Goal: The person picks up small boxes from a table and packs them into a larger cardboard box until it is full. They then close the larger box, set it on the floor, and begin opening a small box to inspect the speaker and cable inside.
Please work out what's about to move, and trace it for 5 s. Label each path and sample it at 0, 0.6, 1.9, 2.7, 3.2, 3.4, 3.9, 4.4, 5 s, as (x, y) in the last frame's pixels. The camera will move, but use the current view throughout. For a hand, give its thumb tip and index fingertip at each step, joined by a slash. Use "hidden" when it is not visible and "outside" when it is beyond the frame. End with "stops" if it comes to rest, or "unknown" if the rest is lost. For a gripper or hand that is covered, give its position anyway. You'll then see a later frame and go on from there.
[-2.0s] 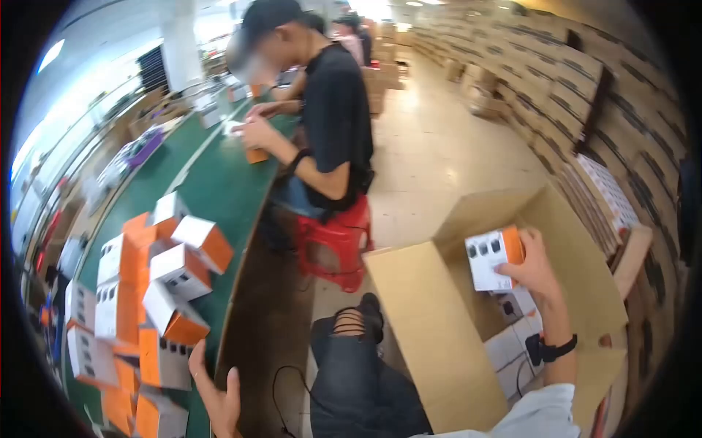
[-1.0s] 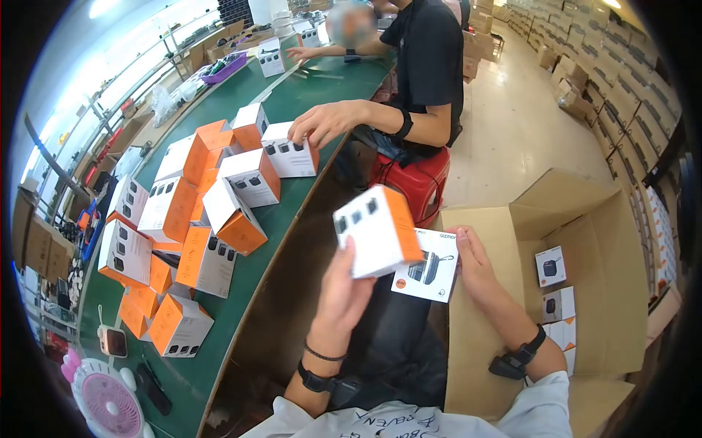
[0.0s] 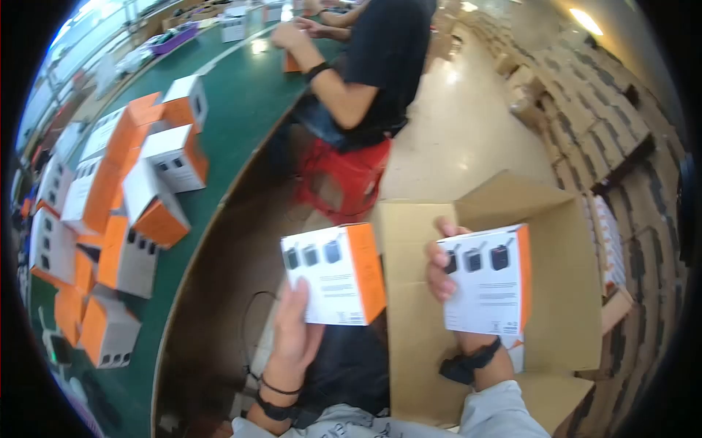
white and orange speaker box: (332, 274) (158, 259) (157, 202) stops
white and orange speaker box: (485, 280) (291, 163) (171, 159) stops
white and orange speaker box: hidden hidden (481, 250) (321, 232) (216, 118) (209, 113) stops
white and orange speaker box: (511, 309) (511, 309) (511, 309) (511, 309) (511, 309) (509, 304) (507, 296) (515, 247) (378, 246)
left hand: (298, 279)/(317, 260) (178, 290)/(128, 282) (356, 310)/(337, 273) (322, 271)/(289, 216) (183, 252)/(175, 231) (188, 254)/(185, 236) (205, 257)/(203, 240) (205, 257)/(203, 241) (197, 260)/(192, 237)
right hand: (473, 230)/(462, 235) (285, 155)/(310, 123) (469, 265)/(494, 240) (361, 236)/(349, 199) (217, 143)/(238, 122) (234, 174)/(237, 144) (496, 293)/(508, 282) (522, 266)/(527, 230) (415, 257)/(436, 256)

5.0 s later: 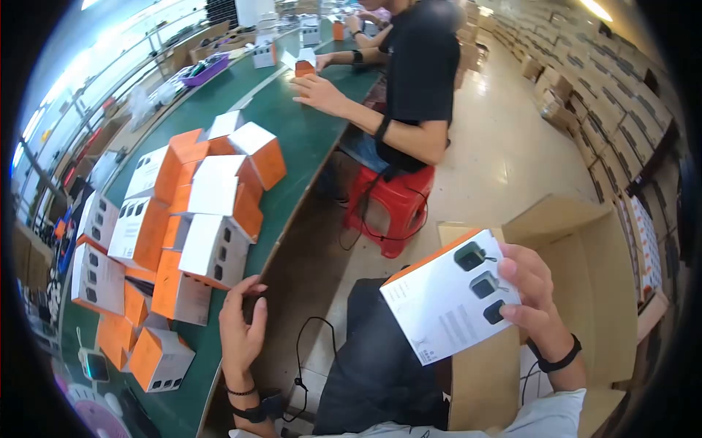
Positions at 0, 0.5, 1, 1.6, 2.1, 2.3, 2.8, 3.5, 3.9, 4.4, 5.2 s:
white and orange speaker box: (452, 296) (384, 244) (259, 147) (259, 147) (259, 147) (259, 147) (259, 147) (259, 147) (259, 147) (259, 147) hidden
white and orange speaker box: (508, 330) (508, 330) (508, 330) (508, 330) (519, 313) (556, 286) (450, 294) (348, 220) (262, 181) stops
left hand: (261, 302)/(255, 280) (256, 303)/(249, 280) (254, 279)/(253, 262) (253, 254)/(258, 245) (265, 261)/(266, 248) (267, 265)/(267, 249) (271, 262)/(268, 247) (264, 259)/(261, 246) (265, 264)/(262, 250) (277, 260)/(276, 247) (269, 260)/(266, 247)
right hand: (484, 302)/(507, 307) (412, 253)/(414, 252) (281, 189)/(246, 147) (529, 279)/(532, 272) (519, 313)/(525, 293) (564, 289)/(561, 259) (472, 331)/(480, 345) (375, 260)/(360, 264) (281, 194)/(253, 165) (557, 297)/(560, 301) (539, 328)/(558, 327)

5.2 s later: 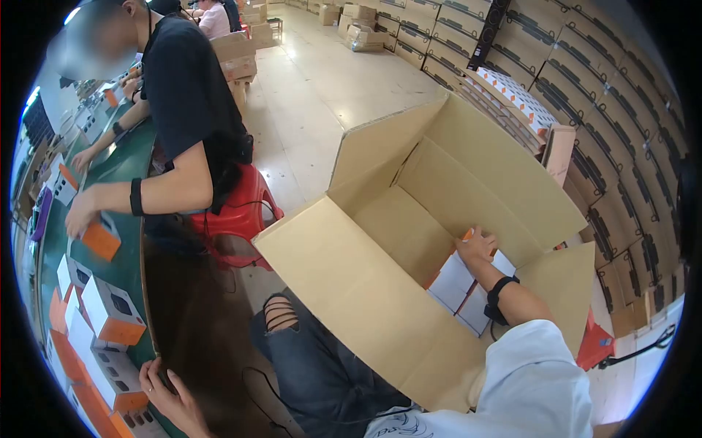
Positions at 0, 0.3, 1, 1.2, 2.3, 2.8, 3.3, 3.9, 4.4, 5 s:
white and orange speaker box: (472, 243) (473, 245) (475, 243) (465, 239) (211, 437) (203, 427) (215, 437) (229, 431) outside (132, 411)
white and orange speaker box: hidden hidden hidden hidden outside (230, 394) (209, 343) (208, 394) (210, 361) (101, 321)
left hand: (166, 375)/(157, 365) (166, 376)/(156, 366) (170, 381)/(159, 370) (169, 381)/(157, 369) outside (268, 437)/outside outside/(172, 411) outside/(182, 402) outside (151, 402)/(127, 414)
right hand: (455, 242)/(474, 227) (456, 240)/(474, 227) (451, 239)/(473, 225) (449, 234)/(466, 215) (304, 430)/(198, 371) (281, 403)/(202, 346) (241, 360)/(222, 285) (260, 399)/(236, 353) (241, 380)/(217, 296) (114, 328)/(67, 295)

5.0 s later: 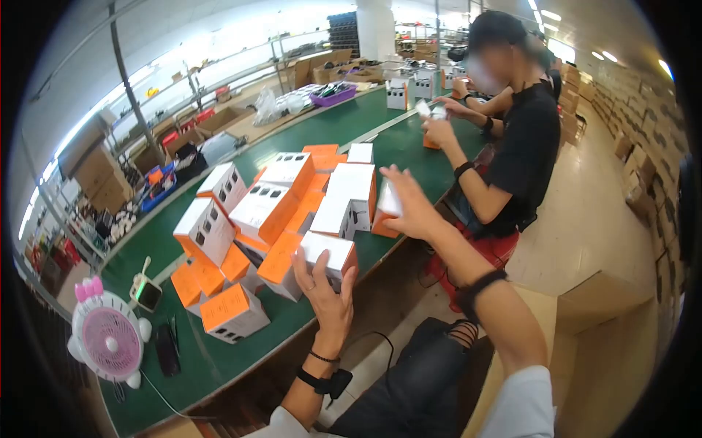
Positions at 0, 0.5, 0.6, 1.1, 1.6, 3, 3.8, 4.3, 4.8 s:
white and orange speaker box: (327, 257) (347, 252) (345, 252) (338, 229) stops
white and orange speaker box: (389, 208) (443, 209) (443, 209) (443, 209) hidden hidden hidden hidden hidden
white and orange speaker box: hidden hidden hidden hidden hidden (424, 290) (331, 319) (295, 341) (191, 318)
white and orange speaker box: hidden hidden hidden (536, 419) (528, 421) (439, 340) (470, 340) (423, 287) (340, 208)
left hand: (352, 272)/(327, 254) (346, 275)/(325, 257) (348, 277)/(325, 257) (349, 253)/(328, 231) (352, 258)/(339, 233) (398, 319)/(397, 292) (357, 315)/(380, 305) (274, 369)/(244, 328) (217, 339)/(190, 336)
right hand: (386, 220)/(382, 169) (531, 315)/(532, 292) (583, 327)/(584, 315) (511, 433)/(543, 398) (523, 423)/(545, 397) (457, 334)/(458, 308) (499, 337)/(500, 310) (426, 299)/(438, 261) (358, 276)/(356, 231)

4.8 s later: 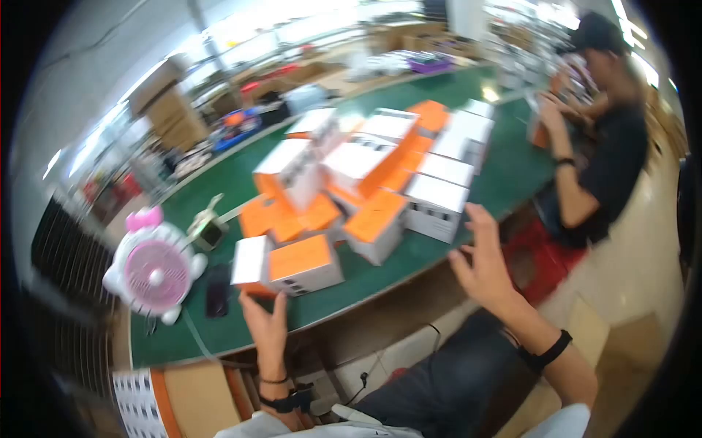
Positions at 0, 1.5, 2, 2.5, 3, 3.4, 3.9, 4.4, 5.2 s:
white and orange speaker box: hidden outside (571, 419) (520, 191) (471, 170) stops
left hand: (278, 294)/(247, 285) outside (532, 434)/(562, 390) (476, 363)/(485, 344) (491, 367)/(498, 352) outside outside outside outside
right hand: (458, 256)/(469, 206) outside/(562, 429) (601, 423)/(634, 374) (532, 186)/(543, 168) (597, 327)/(602, 310) unknown

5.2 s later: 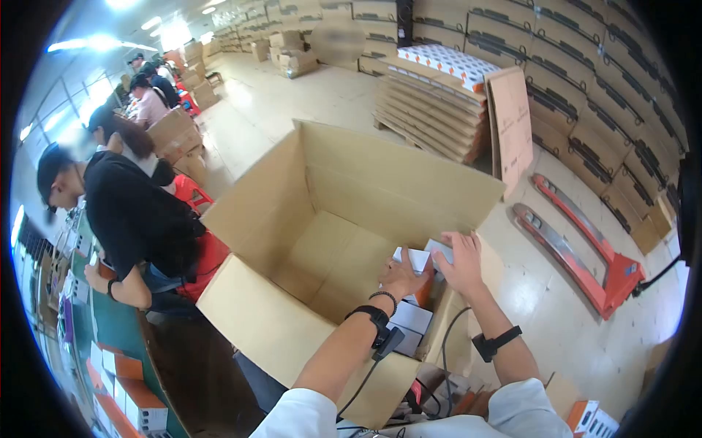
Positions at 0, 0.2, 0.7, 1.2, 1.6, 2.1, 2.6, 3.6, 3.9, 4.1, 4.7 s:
white and orange speaker box: (411, 274) (384, 245) (198, 327) outside outside outside (156, 436) (147, 403) stops
white and orange speaker box: (441, 256) (435, 261) (248, 357) (220, 371) (228, 375) (229, 374) (198, 369) (135, 370) stops
white and orange speaker box: hidden hidden hidden hidden hidden hidden hidden (354, 292) (426, 261) (421, 282) (407, 297)
left hand: (430, 272)/(402, 245) (388, 243)/(358, 210) (204, 347)/(181, 305) outside/(148, 424) outside/(151, 422) outside/(153, 413) (153, 424)/(123, 419) (220, 379)/(181, 362) (348, 360)/(336, 331) stops
right hand: (436, 251)/(446, 238) (420, 268)/(444, 221) (234, 364)/(193, 301) (183, 368)/(190, 389) (187, 357)/(200, 390) (199, 367)/(209, 376) (203, 386)/(192, 359) (279, 246)/(284, 241) (429, 276)/(429, 241) (428, 288)/(422, 251) (409, 344)/(373, 324)

